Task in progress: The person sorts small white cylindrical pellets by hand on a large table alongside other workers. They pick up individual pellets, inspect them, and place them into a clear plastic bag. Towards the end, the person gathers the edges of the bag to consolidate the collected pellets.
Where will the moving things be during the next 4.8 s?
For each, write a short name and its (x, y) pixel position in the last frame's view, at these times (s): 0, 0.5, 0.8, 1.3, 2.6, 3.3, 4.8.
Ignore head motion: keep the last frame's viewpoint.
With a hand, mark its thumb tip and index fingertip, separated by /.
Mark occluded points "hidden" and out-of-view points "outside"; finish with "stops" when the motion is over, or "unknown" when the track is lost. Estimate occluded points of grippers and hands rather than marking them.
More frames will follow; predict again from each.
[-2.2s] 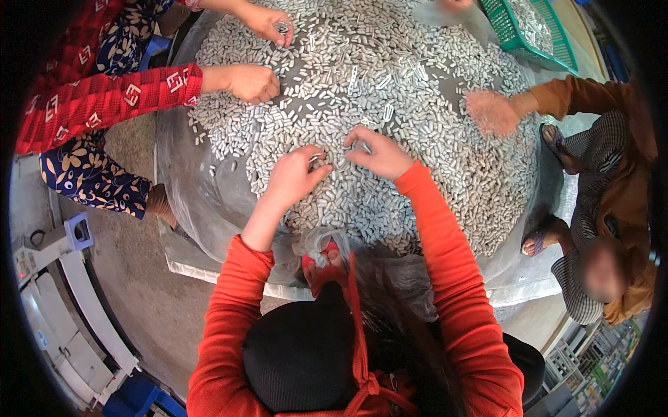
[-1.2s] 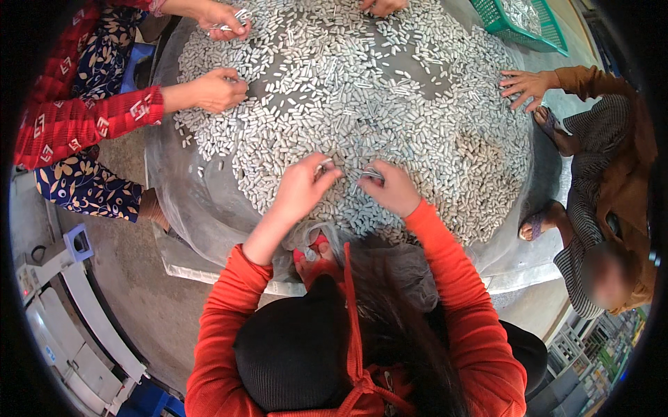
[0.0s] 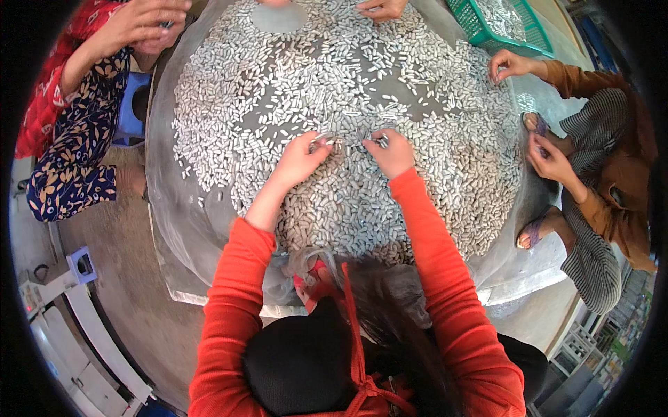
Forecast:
handful of long white pellets: (380, 141) (381, 120) (400, 104) (387, 123) hidden hidden (368, 113)
handful of long white pellets: (322, 141) (337, 143) hidden hidden (321, 120) (321, 124) (320, 131)
left hand: (329, 149)/(322, 148) (336, 144)/(348, 138) (289, 143)/(302, 142) (312, 106)/(310, 125) (328, 127)/(315, 123) (328, 131)/(324, 120) (327, 138)/(321, 130)
right hand: (367, 143)/(376, 140) (370, 121)/(376, 126) (397, 97)/(393, 97) (380, 103)/(374, 110) (356, 108)/(348, 102) (351, 144)/(340, 140) (358, 117)/(361, 117)

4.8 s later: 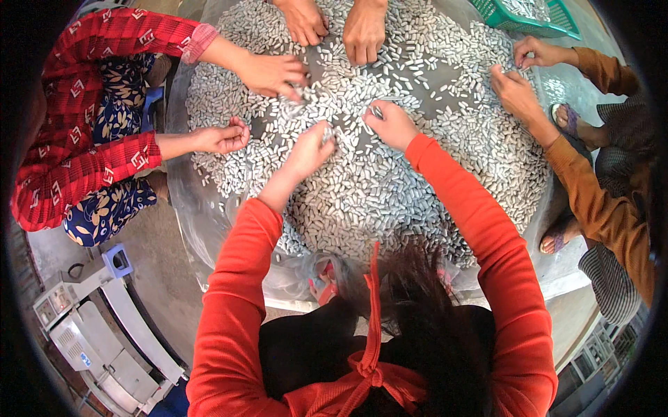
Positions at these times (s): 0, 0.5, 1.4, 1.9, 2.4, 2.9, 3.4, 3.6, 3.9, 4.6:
handful of long white pellets: (376, 112) (373, 125) hidden hidden hidden (384, 118) (399, 121) (387, 123) (412, 140) (442, 120)
handful of long white pellets: (328, 134) (318, 130) (331, 127) (338, 125) (342, 136) (341, 133) (326, 122) (343, 119) (409, 128) hidden
left hand: (335, 141)/(329, 132) (333, 133)/(335, 128) (331, 143)/(331, 139) (344, 135)/(341, 126) (338, 139)/(343, 130) (353, 139)/(355, 133) (343, 124)/(343, 123) (359, 118)/(357, 116) (416, 132)/(415, 118) (442, 156)/(447, 116)
right hand: (365, 118)/(369, 116) (365, 108)/(362, 111) (366, 139)/(370, 137) (371, 133)/(371, 134) (366, 131)/(366, 129) (373, 128)/(380, 128) (378, 126)/(384, 130) (374, 126)/(378, 132) (415, 111)/(399, 117) (453, 98)/(445, 101)

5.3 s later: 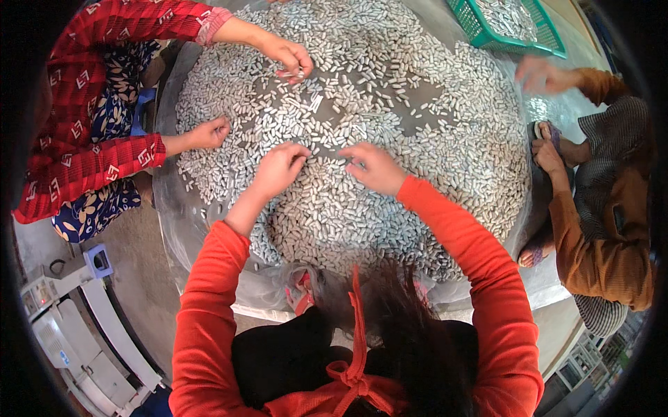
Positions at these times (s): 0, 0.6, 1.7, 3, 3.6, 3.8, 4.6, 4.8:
small bunch of white pellets: hidden hidden hidden (377, 162) (392, 159) (360, 172) (360, 172) (382, 140)
left hand: (306, 163)/(308, 158) (324, 171)/(323, 168) (312, 176)/(316, 163) (350, 147)/(349, 143) (324, 179)/(319, 172) (335, 184)/(328, 182) (350, 168)/(351, 157) (330, 156)/(331, 140)
right hand: (349, 167)/(344, 156) (353, 229)/(337, 211) (381, 199)/(369, 193) (373, 165)/(368, 160) (392, 152)/(386, 150) (361, 174)/(357, 171) (362, 161)/(356, 160) (396, 120)/(391, 118)

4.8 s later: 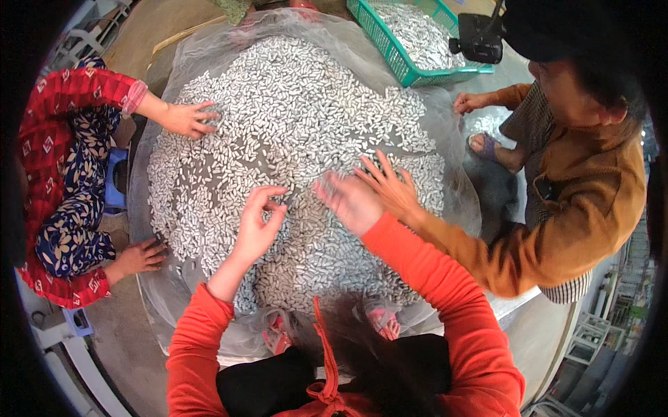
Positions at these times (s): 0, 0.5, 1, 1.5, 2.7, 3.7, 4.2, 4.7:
pile of white pellets: (297, 172) (297, 172) (282, 189) (283, 188) (283, 197) (285, 194) (278, 216) (275, 209)
small bunch of long pellets: hidden hidden hidden hidden hidden hidden (320, 232) (371, 220)
left hand: (284, 208)/(283, 193) (303, 288)/(309, 272) (271, 184)/(254, 170) (323, 208)/(339, 187) (327, 290)/(345, 277) (276, 213)/(277, 208) (311, 246)/(311, 238) (273, 190)/(279, 171)
right hand: (337, 169)/(334, 167) (342, 188)/(339, 168) (369, 231)/(368, 207) (375, 227)/(369, 206) (375, 224)/(369, 204) (376, 225)/(369, 205) (322, 231)/(315, 227) (369, 214)/(362, 216)

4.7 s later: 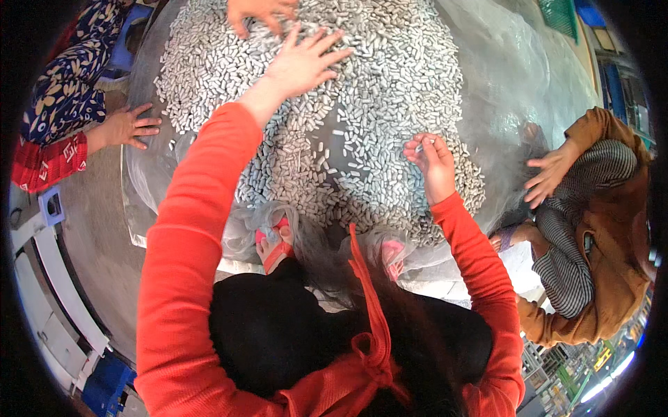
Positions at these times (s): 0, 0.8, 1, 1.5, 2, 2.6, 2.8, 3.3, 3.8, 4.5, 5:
pile of white pellets: (324, 94) (327, 106) (323, 110) (322, 114) (322, 114) (321, 110) (326, 109) (341, 126) stops
small bunch of long pellets: (426, 145) (385, 144) (373, 143) (373, 132) (357, 153) (376, 162) (378, 164) (381, 164) (354, 169) (362, 167) (369, 154)
left hand: (331, 72)/(348, 55) (305, 147)/(311, 140) (299, 152)/(301, 148) (293, 173)/(305, 167) (329, 151)/(328, 150) (285, 136)/(303, 132) (289, 99)/(302, 86) (280, 170)/(284, 165) (321, 174)/(323, 170) (293, 182)/(295, 174) (306, 163)/(298, 156)
right hand: (427, 138)/(417, 138) (378, 146)/(369, 145) (365, 146)/(357, 144) (370, 126)/(362, 124) (345, 151)/(341, 148) (371, 154)/(365, 152) (377, 161)/(370, 155) (358, 168)/(353, 165) (340, 172)/(340, 181) (354, 169)/(345, 168) (346, 160)/(346, 155)

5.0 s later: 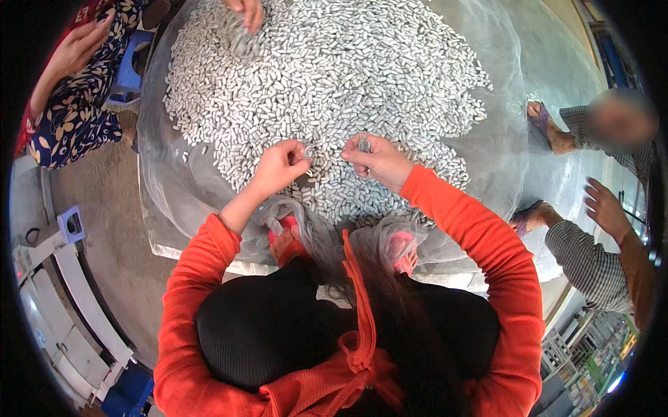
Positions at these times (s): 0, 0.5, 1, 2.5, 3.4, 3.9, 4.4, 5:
translucent grey mesh net: (334, 109) (334, 109) (334, 109) (334, 109) (334, 109) (334, 109) (341, 158) (343, 155)
small bunch of long pellets: (363, 146) (357, 138) (343, 160) (333, 213) (325, 168) (353, 187) (417, 211) hidden
left hand: (307, 164)/(300, 158) (302, 176)/(304, 166) (315, 157)/(314, 150) (289, 207)/(286, 201) (280, 176)/(277, 178) (350, 251)/(353, 212) (258, 197)/(240, 215) (215, 247)/(212, 241)
right hand: (342, 154)/(343, 150) (353, 126)/(352, 127) (335, 151)/(335, 151) (326, 221)/(328, 207) (320, 150)/(314, 160) (357, 166)/(350, 180) (419, 189)/(407, 201) (404, 255)/(406, 257)

